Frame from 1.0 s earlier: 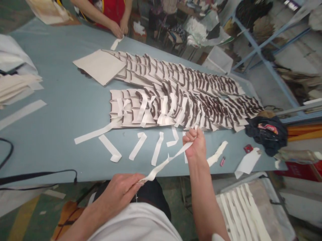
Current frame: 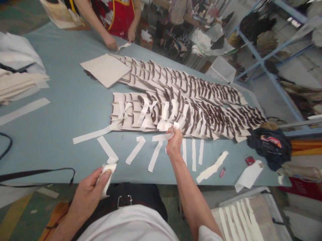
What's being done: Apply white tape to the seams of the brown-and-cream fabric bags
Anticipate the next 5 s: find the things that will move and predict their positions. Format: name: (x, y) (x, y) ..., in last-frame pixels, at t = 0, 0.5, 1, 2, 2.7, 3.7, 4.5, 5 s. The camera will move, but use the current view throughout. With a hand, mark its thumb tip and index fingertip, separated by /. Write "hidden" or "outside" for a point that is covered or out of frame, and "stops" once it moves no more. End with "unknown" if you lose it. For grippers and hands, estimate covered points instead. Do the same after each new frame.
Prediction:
white tape strip stack, peeled down to one strip: (107, 175) (108, 172) (113, 165) (111, 168) (115, 173) (117, 170) (121, 166) (121, 162)
white tape strip: (164, 137) (164, 133) (161, 138) (148, 149) (146, 154) stops
left hand: (109, 172)/(112, 173) (112, 167)/(112, 170) (118, 160)/(117, 166) (114, 156)/(117, 159) (119, 162)/(119, 166) (118, 157)/(122, 155) (120, 152)/(121, 149) (122, 151)/(122, 150)
right hand: (176, 123)/(171, 127) (172, 125)/(170, 125) (157, 137)/(157, 136) (148, 148)/(147, 148) (136, 168)/(134, 171) (144, 168)/(145, 167) (121, 177)/(130, 181) (128, 167)/(134, 177)

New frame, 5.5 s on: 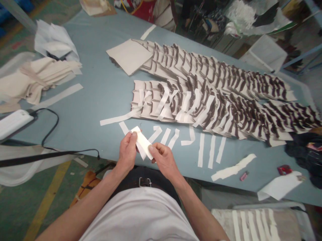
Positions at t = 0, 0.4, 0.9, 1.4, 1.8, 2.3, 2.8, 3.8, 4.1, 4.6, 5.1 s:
white tape strip stack, peeled down to one strip: (142, 142) (141, 142) (167, 135) (241, 107) (222, 119) (212, 128) (193, 126) (157, 141) (153, 142) (151, 142) (152, 139)
white tape strip: hidden hidden (143, 162) (137, 163) (137, 132) (136, 128) stops
left hand: (141, 131)/(141, 133) (140, 128)/(141, 135) (152, 153)/(145, 162) (145, 151)/(139, 161) (144, 125)/(141, 132) (146, 133)/(145, 128) (148, 136)/(147, 131) (158, 126)/(163, 130) (154, 126)/(159, 130) (151, 128)/(156, 130) (151, 126)/(156, 131)
right hand: (148, 146)/(151, 156) (144, 146)/(149, 155) (192, 116)/(193, 127) (266, 107)/(268, 110) (239, 121)/(236, 123) (218, 127)/(214, 132) (200, 124)/(193, 132) (161, 139)/(160, 154) (154, 147)/(155, 155) (151, 150)/(151, 155) (153, 144)/(154, 151)

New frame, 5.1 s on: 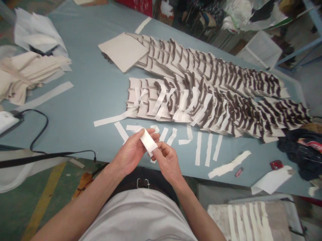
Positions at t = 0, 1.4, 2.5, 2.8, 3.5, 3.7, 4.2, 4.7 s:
white tape strip stack, peeled down to one strip: (148, 142) (167, 154) (200, 160) (225, 165) (215, 156) (211, 150) (194, 157) (187, 153)
left hand: (147, 129)/(153, 133) (132, 127)/(132, 135) (163, 142)/(162, 143) (164, 143)/(162, 144) (179, 155)/(174, 157) (195, 163)/(189, 170) (189, 156)/(194, 152) (183, 151)/(187, 147)
right hand: (150, 148)/(151, 154) (210, 162)/(195, 164) (227, 155)/(224, 153) (240, 156)/(234, 155) (216, 155)/(210, 161) (219, 156)/(213, 162) (198, 151)/(193, 164) (188, 157)/(182, 156)

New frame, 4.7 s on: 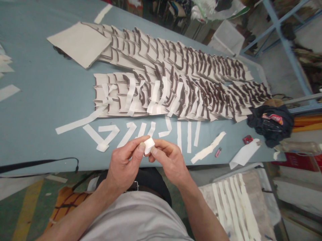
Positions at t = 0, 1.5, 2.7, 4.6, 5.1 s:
white tape strip stack, peeled down to one strip: (148, 145) (128, 131) (123, 144) (71, 151) (63, 142)
white tape strip: hidden (179, 144) (174, 144) (173, 152) (173, 152)
left hand: (143, 144)/(150, 139) (101, 116)/(95, 122) (126, 131)/(120, 138) (70, 138)/(74, 148) (59, 124)/(62, 134)
right hand: (147, 150)/(143, 150) (190, 146)/(186, 148) (188, 140)/(188, 139) unknown

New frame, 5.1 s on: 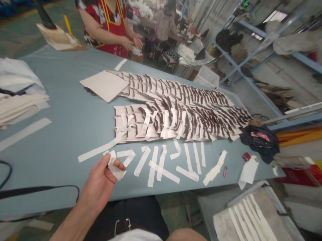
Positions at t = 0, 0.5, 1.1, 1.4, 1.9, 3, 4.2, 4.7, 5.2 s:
white tape strip stack, peeled down to one strip: (115, 167) (119, 156) (132, 162) (121, 169) (128, 151) (137, 148) (138, 150) (139, 150) (135, 152)
long white tape strip: (97, 151) (97, 151) (97, 151) (97, 151) (97, 151) (107, 151) (86, 163) stops
crossed white tape strips: (126, 123) (126, 123) (126, 123) (126, 123) (126, 123) (126, 123) (126, 123) (122, 122) (94, 128)
left hand: (115, 152)/(112, 160) (108, 148)/(113, 147) (126, 162)/(126, 172) (112, 165)/(115, 176) (108, 147)/(105, 146) (99, 160)/(96, 158) (124, 137)/(123, 133) (120, 137)/(117, 136) (86, 146)/(82, 145)

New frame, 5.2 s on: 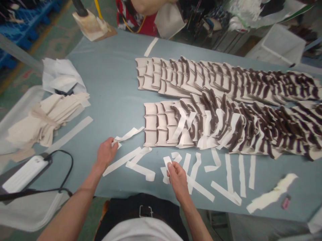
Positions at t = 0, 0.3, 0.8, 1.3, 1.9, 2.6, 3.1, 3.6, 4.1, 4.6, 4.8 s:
white tape strip stack, peeled down to one strip: (168, 164) (166, 161) (170, 161) (173, 161) (172, 163) (227, 166) (183, 164) outside outside hidden hidden
crossed white tape strips: (127, 136) (112, 155) stops
brown-and-cream fabric bag: (150, 125) (150, 125) (150, 125) (152, 123) (147, 121) (148, 206) outside hidden hidden hidden hidden
left hand: (120, 143)/(117, 141) (115, 149)/(106, 137) (107, 138)/(109, 143) (151, 126)/(149, 125) (156, 117)/(152, 119) (133, 206)/(114, 213) outside outside outside unknown
right hand: (168, 161)/(168, 172) (166, 159)/(167, 169) (170, 159)/(170, 170) (173, 159)/(172, 170) (172, 161)/(171, 170) (232, 172)/(220, 177) (189, 172)/(180, 176) outside unknown

